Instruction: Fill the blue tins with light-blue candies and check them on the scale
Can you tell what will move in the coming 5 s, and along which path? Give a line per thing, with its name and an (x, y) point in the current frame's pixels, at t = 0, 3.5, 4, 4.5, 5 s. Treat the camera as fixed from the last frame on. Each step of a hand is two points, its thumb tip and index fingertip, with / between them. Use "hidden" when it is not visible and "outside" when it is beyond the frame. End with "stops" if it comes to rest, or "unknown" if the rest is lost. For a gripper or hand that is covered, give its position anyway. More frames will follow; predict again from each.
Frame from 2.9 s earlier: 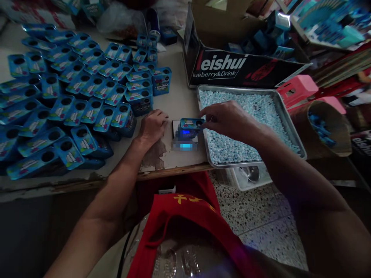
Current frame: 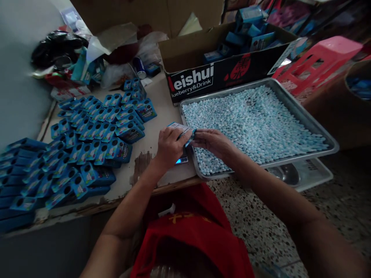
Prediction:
blue candy tin: (182, 133) (27, 151) (32, 147) (38, 142) (38, 142)
blue candy tin: (119, 150) (142, 148) (173, 143) stops
left hand: (182, 141)/(192, 133) (38, 146)/(37, 142) unknown
right hand: (193, 135)/(195, 133) (150, 147)/(154, 148) (192, 138)/(192, 130) (221, 151)/(217, 149) (218, 144)/(216, 144)

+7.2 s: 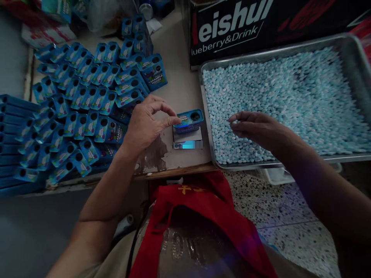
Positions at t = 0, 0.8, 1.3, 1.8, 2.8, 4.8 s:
left hand: (182, 118)/(175, 118) (157, 118)/(153, 117) (168, 112)/(161, 108) (166, 118)/(160, 111) (185, 134)/(183, 112) unknown
right hand: (226, 126)/(229, 123) (197, 116)/(197, 113) (208, 109)/(204, 110) unknown

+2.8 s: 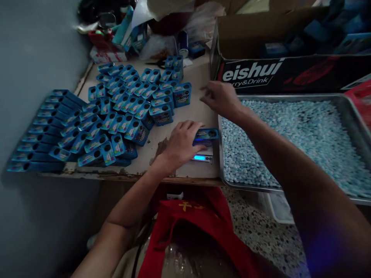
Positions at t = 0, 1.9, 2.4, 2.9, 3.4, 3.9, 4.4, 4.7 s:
blue candy tin: (205, 136) hidden hidden (79, 88) stops
blue candy tin: (182, 94) (182, 94) (182, 94) (182, 94) (211, 133) (227, 124) (232, 122) (231, 123)
right hand: (203, 99)/(198, 94) (238, 150)/(239, 134) (240, 157)/(239, 155) (243, 146)/(238, 143) (241, 132)/(237, 134) (241, 126)/(236, 129) (246, 127)/(239, 127) (246, 128)/(242, 128)

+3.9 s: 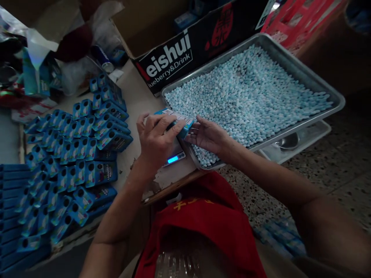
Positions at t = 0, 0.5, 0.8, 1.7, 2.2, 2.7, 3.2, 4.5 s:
blue candy tin: (176, 124) (177, 120) (179, 121) (161, 147) stops
left hand: (174, 128)/(186, 124) (177, 127)/(187, 123) (177, 127)/(186, 125) (162, 154)/(151, 144) (140, 163)/(135, 163) (142, 157)/(138, 155) (156, 154)/(145, 145) (172, 154)/(156, 138)
right hand: (192, 115)/(189, 122) (197, 114)/(189, 118) (198, 115)/(193, 118) (205, 124)/(203, 121) (204, 134)/(200, 131) (203, 133)/(203, 133) (197, 134)/(201, 133) (185, 115)/(184, 115)

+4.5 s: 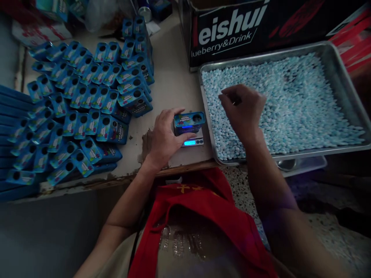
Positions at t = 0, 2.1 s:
left hand: (193, 134)/(185, 111) (61, 113)/(31, 89)
right hand: (222, 98)/(220, 97) (204, 104)/(200, 116)

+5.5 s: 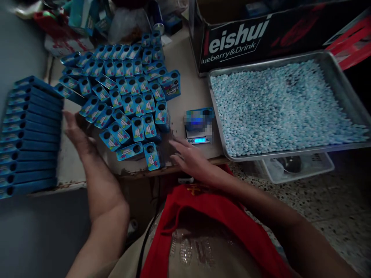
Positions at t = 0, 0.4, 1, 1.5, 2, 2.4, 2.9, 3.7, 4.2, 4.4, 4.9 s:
blue candy tin: (199, 117) (199, 117) (199, 117) (199, 117) (199, 117) (199, 117) (199, 117) (223, 105) (202, 108) (199, 115) (209, 116)
left hand: (64, 111)/(82, 115) (93, 112)/(84, 110) (183, 118)/(184, 107) (170, 120)/(172, 101) (165, 118)/(166, 100) (179, 117)/(183, 102) (184, 123)/(188, 107) (214, 109)/(228, 105) (209, 113)/(199, 103) (200, 123)/(194, 106) (198, 108)/(186, 97)
right hand: (173, 154)/(166, 137) (236, 136)/(233, 122) (240, 122)/(239, 123) (214, 110)/(210, 110) (219, 104)/(219, 102) (237, 117)/(235, 113) (210, 106)/(209, 106) (226, 89)/(222, 105) (234, 85)/(224, 102) (251, 79)/(228, 100) (270, 79)/(251, 88)

